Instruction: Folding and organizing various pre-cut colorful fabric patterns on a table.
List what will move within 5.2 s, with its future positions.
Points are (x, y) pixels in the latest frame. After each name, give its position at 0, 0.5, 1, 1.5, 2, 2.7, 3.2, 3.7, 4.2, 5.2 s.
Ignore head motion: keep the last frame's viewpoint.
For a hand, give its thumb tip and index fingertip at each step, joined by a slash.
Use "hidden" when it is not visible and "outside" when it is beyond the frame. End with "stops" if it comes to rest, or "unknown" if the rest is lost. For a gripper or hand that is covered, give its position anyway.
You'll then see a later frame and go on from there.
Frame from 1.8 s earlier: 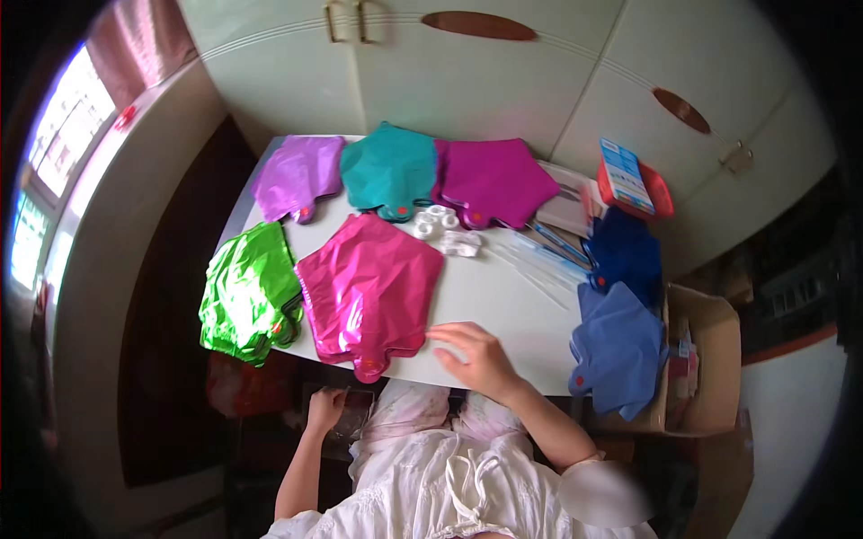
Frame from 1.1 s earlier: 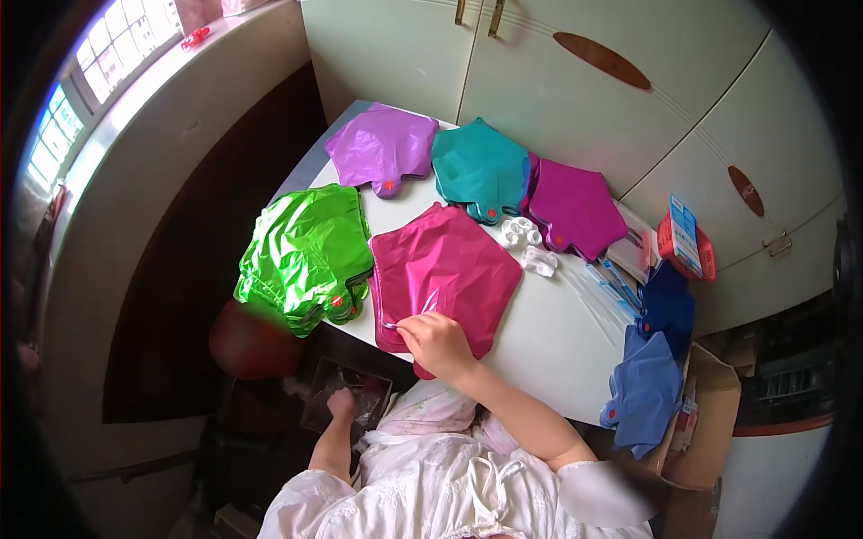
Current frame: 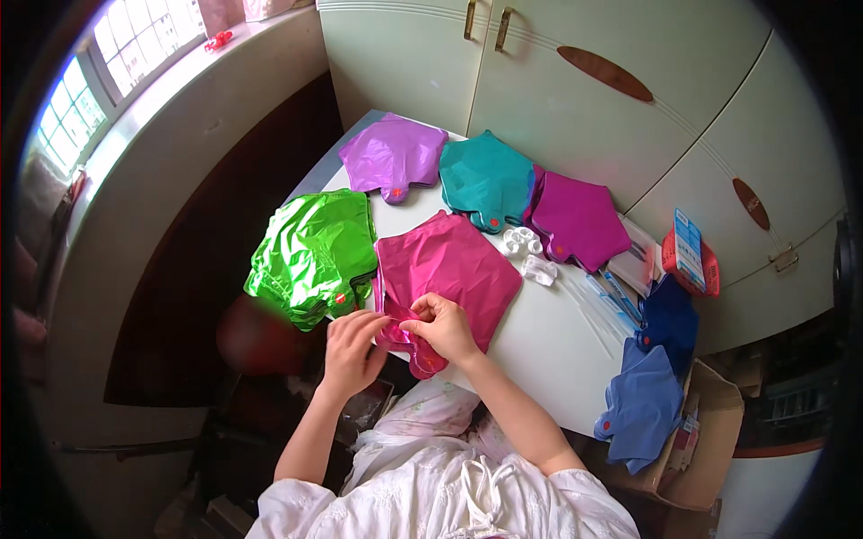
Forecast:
pink star foil balloon: (448, 279) (481, 266) (613, 261) (627, 276) (629, 277) (574, 358) stops
left hand: (386, 341)/(385, 320) (422, 347)/(416, 306) (424, 349)/(417, 307) (422, 349)/(414, 308) (424, 349)/(416, 308) (429, 333)/(415, 306) (433, 239)/(438, 224) (448, 235)/(449, 212) (436, 222)/(433, 215) (343, 395)/(341, 392)
right hand: (403, 321)/(412, 311) (514, 252)/(509, 255) (699, 261)/(691, 256) (709, 256)/(703, 257) (714, 249)/(709, 252) (518, 413)/(528, 409) (483, 405)/(488, 376) (447, 340)/(444, 310) (449, 339)/(445, 309) (486, 329)/(490, 305)

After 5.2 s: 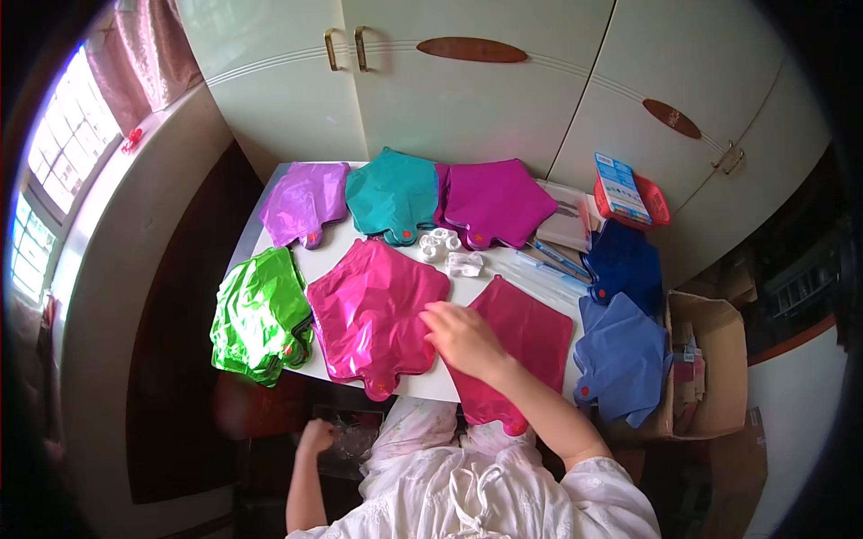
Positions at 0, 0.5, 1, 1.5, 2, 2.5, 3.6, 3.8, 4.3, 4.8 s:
pink star foil balloon: (519, 340) (493, 356) (497, 348) (506, 345) stops
light blue star foil balloon: (622, 357) (622, 357) (622, 357) (622, 357) (639, 352) (641, 354) (671, 272) (652, 270) (642, 264) (651, 265)
dark blue star foil balloon: (624, 263) (624, 263) (624, 263) (624, 263) (624, 263) (624, 263) (624, 263) (624, 263) (593, 259) (610, 252)
left hand: (337, 434)/(335, 432) (356, 436)/(348, 436) (351, 440)/(345, 429) (420, 436)/(414, 432) (510, 394)/(522, 359) (582, 372)/(591, 361) (584, 378)/(598, 363) (582, 381)/(594, 363) (585, 321)/(590, 304) (606, 295)/(605, 265)
right hand: (429, 337)/(425, 313) (494, 311)/(498, 284) (500, 304)/(508, 277) (579, 359)/(588, 359) (592, 356)/(595, 362) (629, 364)/(630, 365) (631, 269)/(632, 275) (593, 270)/(600, 272) (598, 262)/(598, 263) (613, 257)/(613, 265)

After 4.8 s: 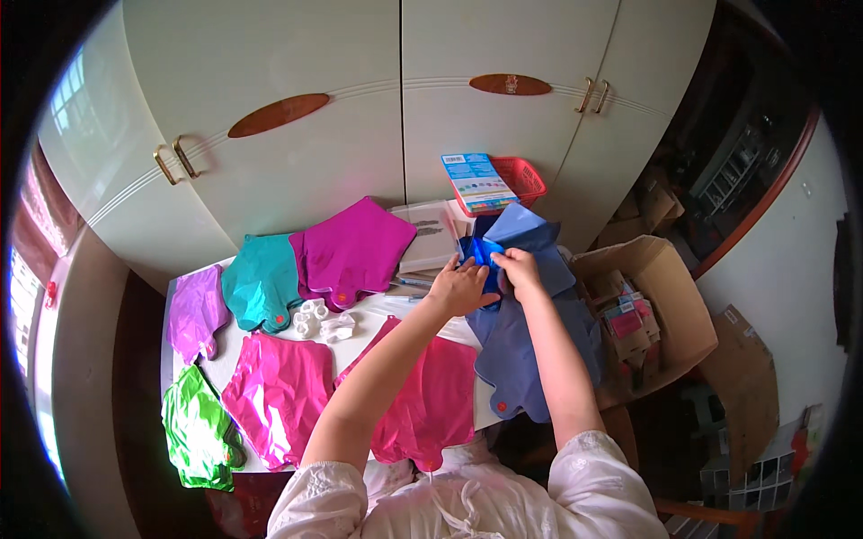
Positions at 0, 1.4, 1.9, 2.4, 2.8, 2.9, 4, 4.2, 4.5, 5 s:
light blue star foil balloon: (529, 249) (376, 224) (348, 238) (357, 235) hidden hidden (265, 274) (267, 273) (268, 272) (294, 246)
dark blue star foil balloon: (483, 252) hidden hidden hidden (369, 168) (411, 135) hidden hidden hidden hidden
magenta star foil balloon: (355, 248) (355, 248) (342, 258) (331, 267) (394, 222) (419, 177) hidden hidden hidden hidden
teal star foil balloon: (262, 280) (262, 280) (262, 280) (262, 280) (262, 280) (262, 280) hidden hidden (262, 312) (262, 279)
left hand: (495, 296)/(485, 266) (311, 287)/(311, 275) (307, 298)/(309, 283) (329, 292)/(327, 275) (339, 297)/(340, 289) (336, 296)/(337, 290) (245, 339)/(244, 329) (252, 333)/(244, 318) (256, 328)/(248, 315) (267, 325)/(261, 316)
right hand: (492, 253)/(496, 261) (338, 260)/(343, 262) (328, 276)/(329, 275) (331, 262)/(338, 264) (419, 175)/(422, 173) (448, 148)/(451, 146) (260, 319)/(263, 316) (262, 311)/(263, 306) (260, 308)/(265, 302) (271, 262)/(275, 260)

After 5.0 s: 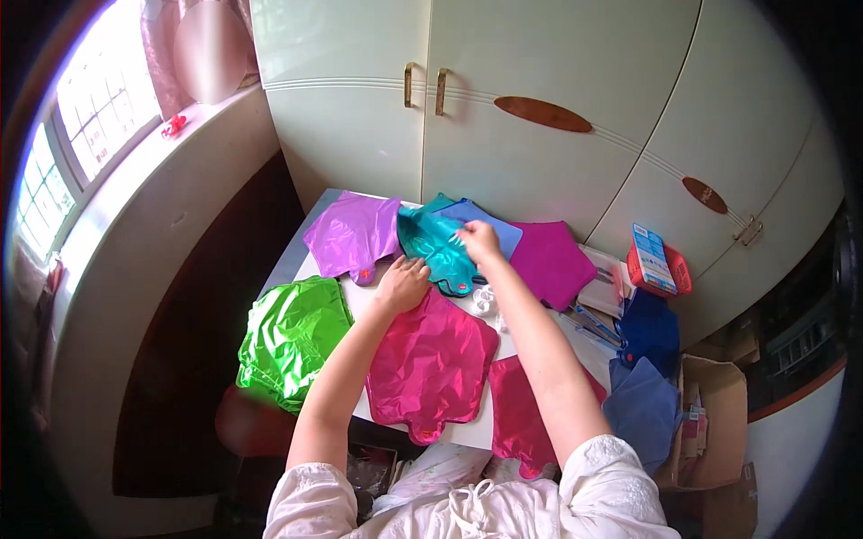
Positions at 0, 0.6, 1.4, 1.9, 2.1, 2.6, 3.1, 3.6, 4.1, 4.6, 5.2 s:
light blue star foil balloon: (485, 229) (430, 228) (353, 230) (360, 230) (361, 229) (370, 222) (341, 266) (305, 325) (298, 332) (305, 328) (369, 279)
teal star foil balloon: (434, 240) (509, 108) hidden hidden hidden hidden hidden hidden hidden hidden hidden
lilac star foil balloon: (353, 234) (353, 234) (336, 250) (325, 260) (327, 261) (334, 250) (412, 138) hidden hidden hidden hidden
green star foil balloon: (293, 338) (293, 338) (293, 338) (293, 338) (293, 338) (293, 338) (293, 338) (293, 338) (293, 338) (287, 390) (331, 240)
left hand: (428, 283)/(424, 272) (429, 286)/(419, 272) (327, 292)/(321, 279) (328, 286)/(323, 261) (332, 282)/(328, 258) (343, 280)/(338, 265) (345, 282)/(347, 266) (265, 366)/(264, 352) (257, 368)/(256, 353) (280, 396)/(283, 385) (292, 382)/(277, 358)
right hand: (456, 231)/(459, 231) (525, 126)/(528, 119) (340, 275)/(344, 275) (340, 262)/(341, 256) (339, 263)/(344, 258) (341, 247)/(347, 244) (421, 122)/(427, 125) (311, 385)/(314, 383) (304, 392)/(307, 391) (298, 382)/(298, 373) (386, 239)/(386, 238)

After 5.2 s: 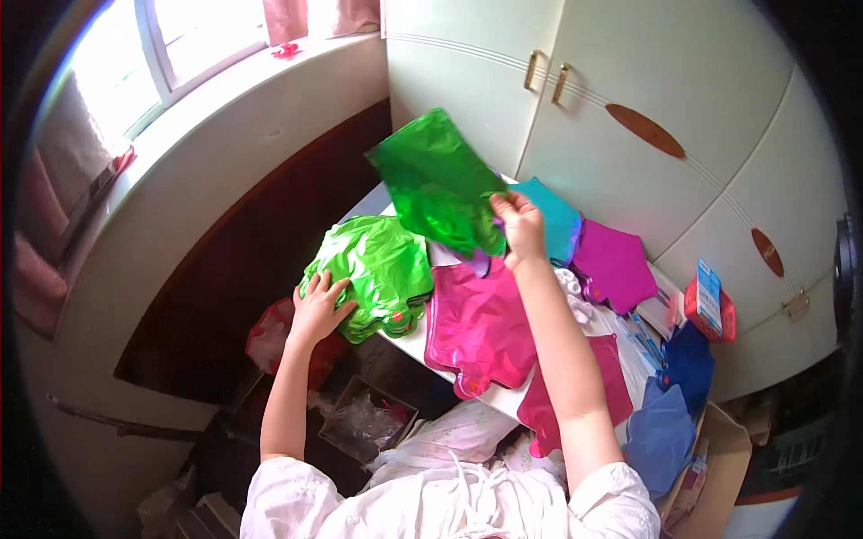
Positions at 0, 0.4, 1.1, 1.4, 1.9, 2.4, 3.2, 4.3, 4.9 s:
light blue star foil balloon: (474, 219) (568, 184) (479, 354) (535, 374) (570, 388) (563, 390) (543, 395) stops
left hand: (352, 306)/(344, 280) (417, 325)/(406, 295) (436, 396)/(442, 385) (482, 410)/(494, 400) (531, 400)/(543, 388) (505, 418)/(500, 401) (517, 444)/(519, 451) (519, 448)/(522, 452) (526, 447)/(529, 451)
right hand: (492, 194)/(491, 193) (564, 263)/(565, 254) (472, 441)/(473, 422) (628, 413)/(632, 401) (609, 379)/(610, 368) (597, 377)/(611, 359) (584, 370)/(595, 352) (590, 358)/(595, 341) (591, 345)/(593, 326)

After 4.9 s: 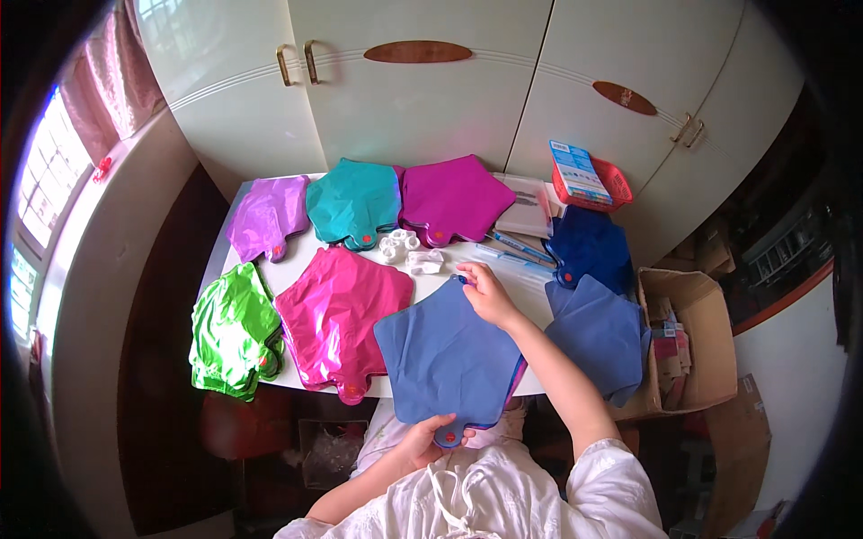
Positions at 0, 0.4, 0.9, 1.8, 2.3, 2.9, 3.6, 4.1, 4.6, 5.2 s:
light blue star foil balloon: (448, 356) (453, 363) (456, 363) (456, 354) (452, 356) (462, 370) (471, 375) (464, 364) (465, 350) (461, 350)
left hand: (452, 416)/(463, 416) (448, 423)/(452, 417) (448, 421)/(464, 433) (456, 409)/(473, 419) (454, 407)/(464, 414) (456, 427)/(465, 428) (454, 422)/(463, 425) (453, 418)/(466, 427) (464, 404)/(473, 412) (462, 402)/(474, 405)
right hand: (466, 287)/(459, 267) (446, 287)/(447, 286) (456, 282)/(467, 290) (454, 272)/(463, 277) (449, 277)/(451, 275) (452, 284)/(460, 287) (495, 258)/(478, 290) (469, 284)/(478, 291) (469, 274)/(468, 271) (471, 280)/(468, 269)

